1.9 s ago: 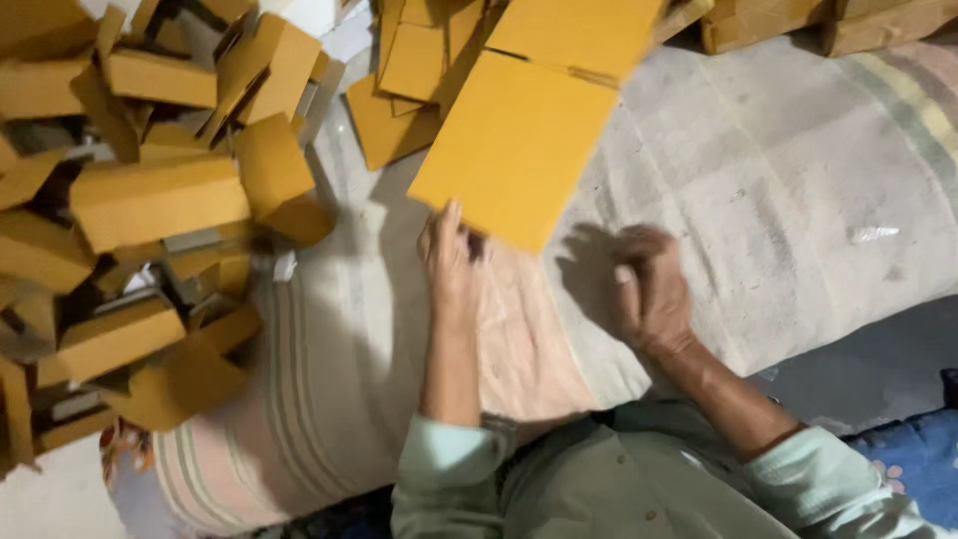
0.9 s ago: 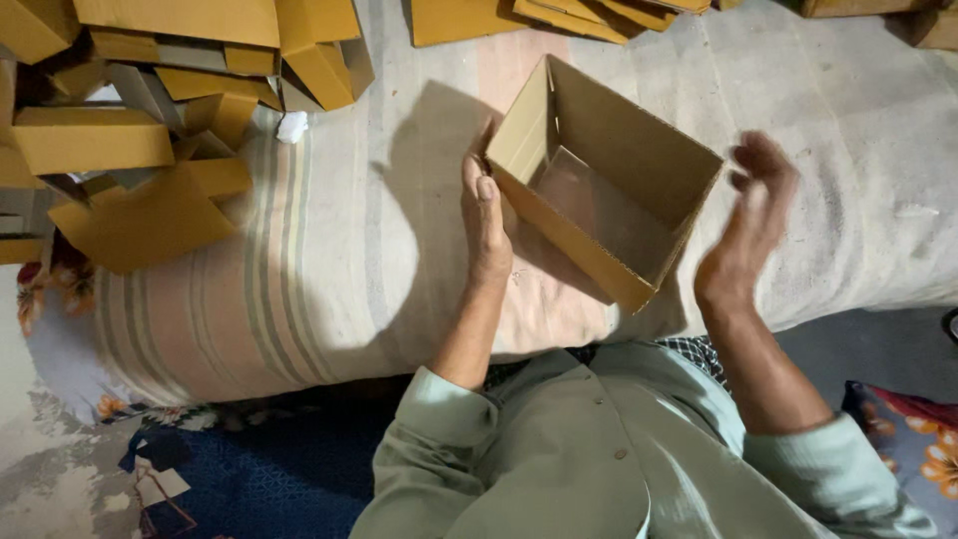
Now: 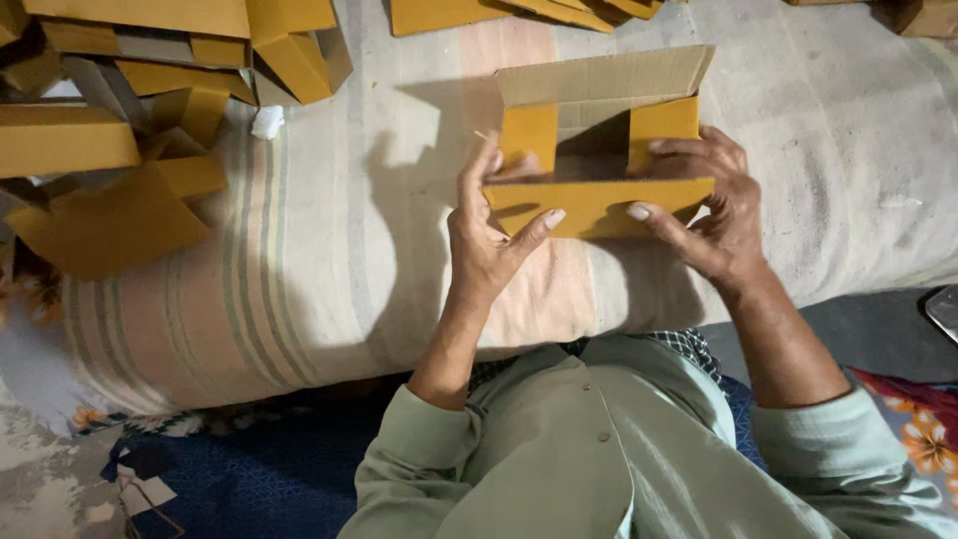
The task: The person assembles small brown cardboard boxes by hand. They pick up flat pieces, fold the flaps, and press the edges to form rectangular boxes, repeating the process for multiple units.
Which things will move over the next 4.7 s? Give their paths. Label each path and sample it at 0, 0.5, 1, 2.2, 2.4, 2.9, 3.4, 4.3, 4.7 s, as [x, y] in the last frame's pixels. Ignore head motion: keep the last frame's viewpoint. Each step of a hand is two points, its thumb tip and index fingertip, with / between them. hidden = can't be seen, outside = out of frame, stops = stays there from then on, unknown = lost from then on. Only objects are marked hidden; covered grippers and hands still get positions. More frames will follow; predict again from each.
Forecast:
small yellow-brown cardboard box: [599, 162] [597, 185] [606, 185] [609, 192] [610, 192] [609, 187] [603, 184] [613, 189] [613, 189]
left hand: [555, 213]/[498, 145] [535, 175]/[495, 96] [531, 188]/[543, 158] [657, 140]/[633, 135] [635, 137]/[614, 135] [568, 139]/[552, 126] [550, 135]/[541, 120] [589, 259]/[590, 169] [539, 181]/[552, 161]
right hand: [635, 211]/[641, 181] [683, 189]/[725, 116] [542, 189]/[556, 132] [653, 198]/[680, 132] [649, 198]/[683, 134] [584, 158]/[603, 133] [566, 157]/[593, 139] [585, 248]/[615, 149] [637, 220]/[669, 162]

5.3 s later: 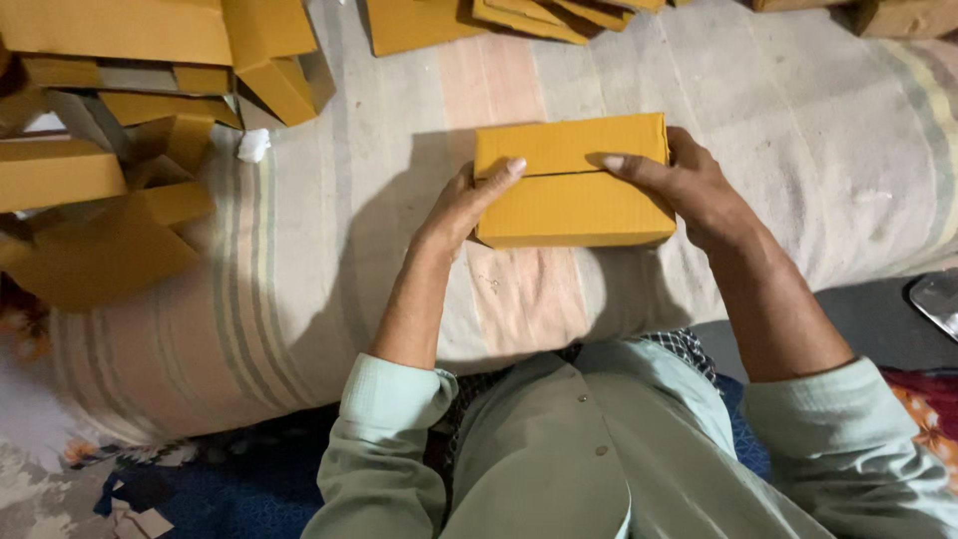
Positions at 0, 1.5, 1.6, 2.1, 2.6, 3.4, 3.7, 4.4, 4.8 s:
small yellow-brown cardboard box: [573, 180] [559, 164] [558, 161] [559, 171] [552, 174] [560, 181] [553, 175] stops
left hand: [515, 165]/[518, 163] [511, 176]/[463, 138] [516, 175]/[444, 116] [503, 186]/[500, 145] [429, 202]/[426, 146] [502, 143]/[482, 112] [572, 141]/[554, 108] [586, 133]/[570, 100] [514, 150]/[505, 140]
right hand: [616, 161]/[647, 139] [611, 172]/[651, 114] [614, 172]/[667, 104] [575, 175]/[625, 113] [468, 174]/[482, 120] [586, 151]/[610, 105] [586, 152]/[614, 106] [597, 148]/[619, 106] [573, 146]/[599, 105]

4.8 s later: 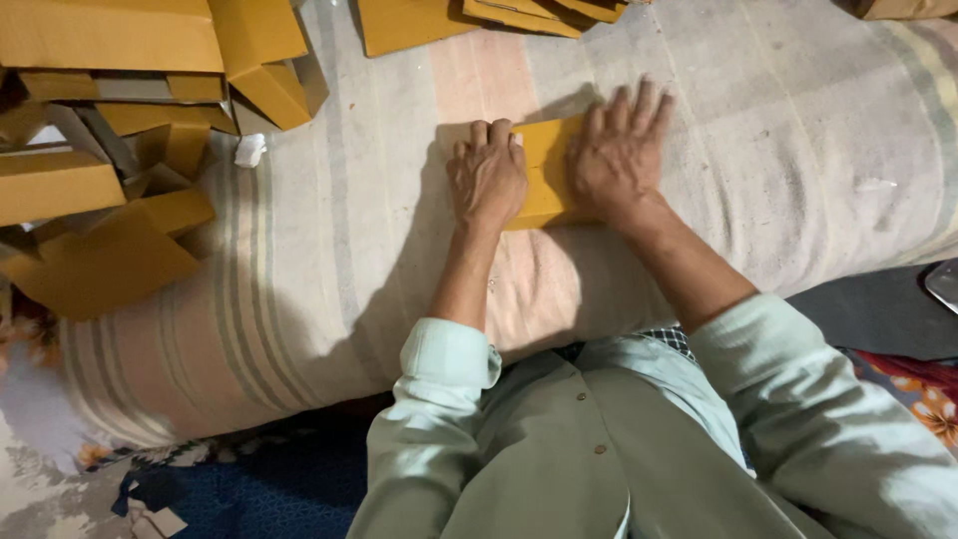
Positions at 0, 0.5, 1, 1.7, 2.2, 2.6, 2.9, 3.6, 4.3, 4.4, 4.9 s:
left hand: [515, 146]/[506, 136] [499, 131]/[490, 126] [475, 121]/[471, 117] [559, 233]/[535, 141] [529, 240]/[505, 146] [527, 231]/[514, 142] [544, 175]/[525, 128] [523, 110]/[512, 112] [483, 99]/[479, 103] [480, 102]/[477, 107] [484, 106]/[480, 113]
right hand: [574, 141]/[599, 98] [547, 127]/[559, 124] [498, 139]/[507, 134] [536, 224]/[556, 120] [571, 229]/[591, 115] [568, 216]/[569, 127] [550, 184]/[568, 121] [535, 128]/[553, 119] [493, 129]/[509, 131] [494, 132]/[504, 132] [528, 123]/[546, 110]

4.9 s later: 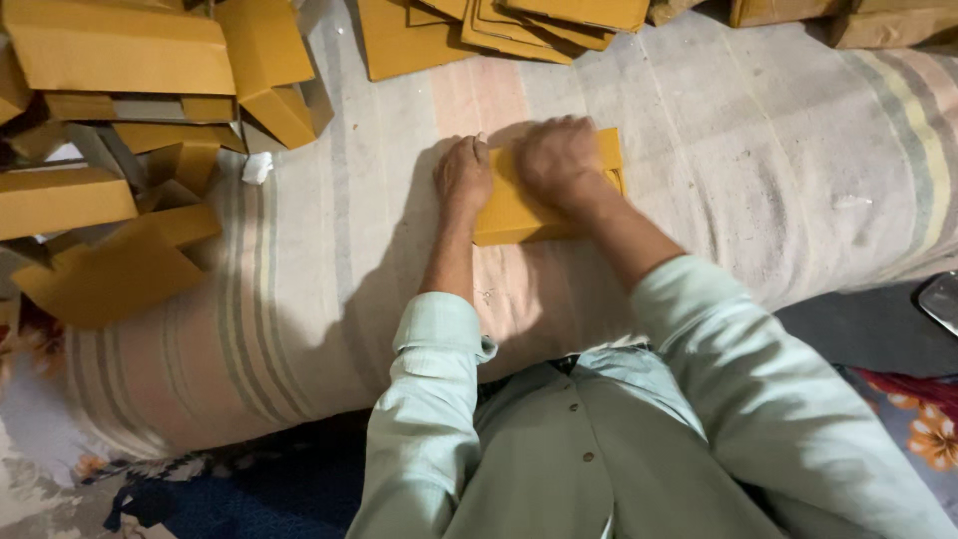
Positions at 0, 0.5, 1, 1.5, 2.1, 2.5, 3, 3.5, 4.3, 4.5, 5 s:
small yellow-brown cardboard box: [545, 189] [548, 189] [549, 184] [547, 184] [550, 184] [544, 199] [553, 178] [559, 177] [564, 180] stops
left hand: [483, 130]/[479, 136] [481, 132]/[479, 143] [585, 235]/[565, 148] [508, 206]/[495, 165] [514, 179]/[468, 165] [508, 199]/[485, 170] [519, 251]/[495, 176] [509, 219]/[486, 174] [514, 183]/[502, 147] [584, 140]/[588, 119] [514, 138]/[507, 153]
right hand: [525, 146]/[542, 134] [572, 144]/[583, 140] [554, 227]/[576, 137] [561, 219]/[594, 149] [571, 179]/[622, 129] [574, 203]/[610, 132] [602, 226]/[593, 164] [515, 158]/[539, 109] [589, 140]/[604, 126] [601, 149]/[610, 126] [608, 137]/[615, 124]

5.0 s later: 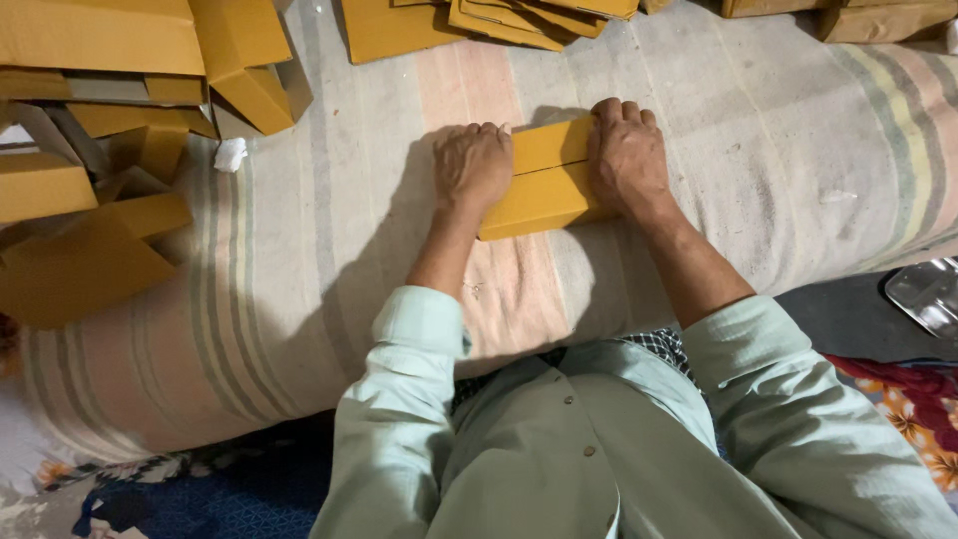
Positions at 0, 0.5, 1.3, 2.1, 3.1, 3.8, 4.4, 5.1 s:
left hand: [502, 128]/[494, 144] [568, 122]/[556, 127] [480, 144]/[474, 144] [539, 245]/[523, 152] [511, 194]/[493, 154] [484, 193]/[478, 160] [578, 175]/[567, 130] [535, 158]/[521, 119]
right hand: [597, 129]/[603, 116] [612, 122]/[614, 111] [494, 137]/[511, 136] [555, 241]/[554, 126] [589, 184]/[611, 128] [596, 175]/[634, 134] [614, 158]/[621, 127] [609, 159]/[618, 122]

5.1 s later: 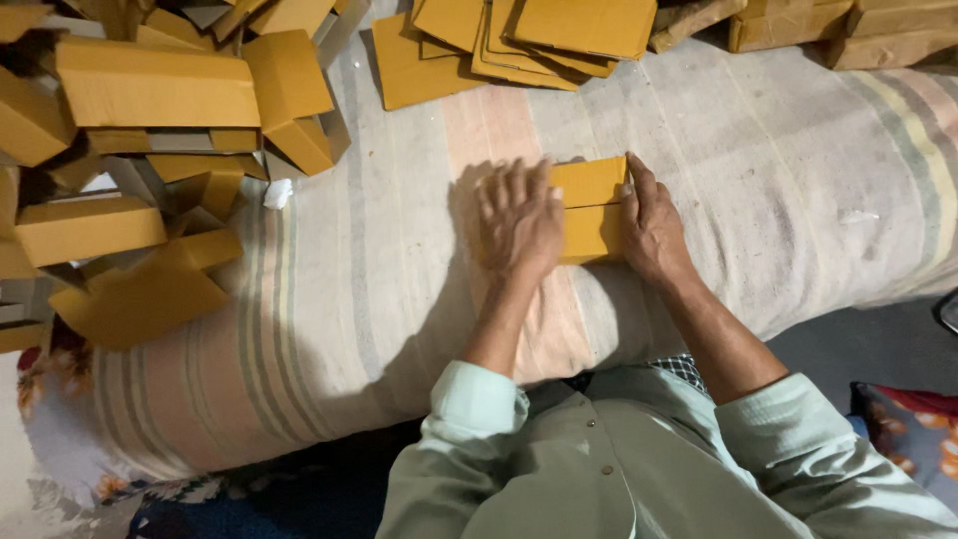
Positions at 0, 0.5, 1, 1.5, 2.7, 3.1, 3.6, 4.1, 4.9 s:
small yellow-brown cardboard box: [557, 213] [557, 209] [558, 212] [550, 191] [565, 229] [568, 232] [585, 260] hidden hidden
left hand: [557, 191]/[542, 155] [487, 202]/[478, 169] [497, 197]/[480, 182] [514, 222]/[470, 164] [544, 253]/[522, 206] [530, 244]/[516, 209] [535, 262]/[515, 227] outside [512, 218]/[503, 220]
right hand: [628, 190]/[635, 155] [488, 211]/[494, 172] [600, 182]/[628, 141] [583, 220]/[626, 131] [553, 212]/[577, 162] [590, 201]/[607, 156] [651, 248]/[672, 188] [635, 252]/[636, 239] [625, 205]/[616, 197]

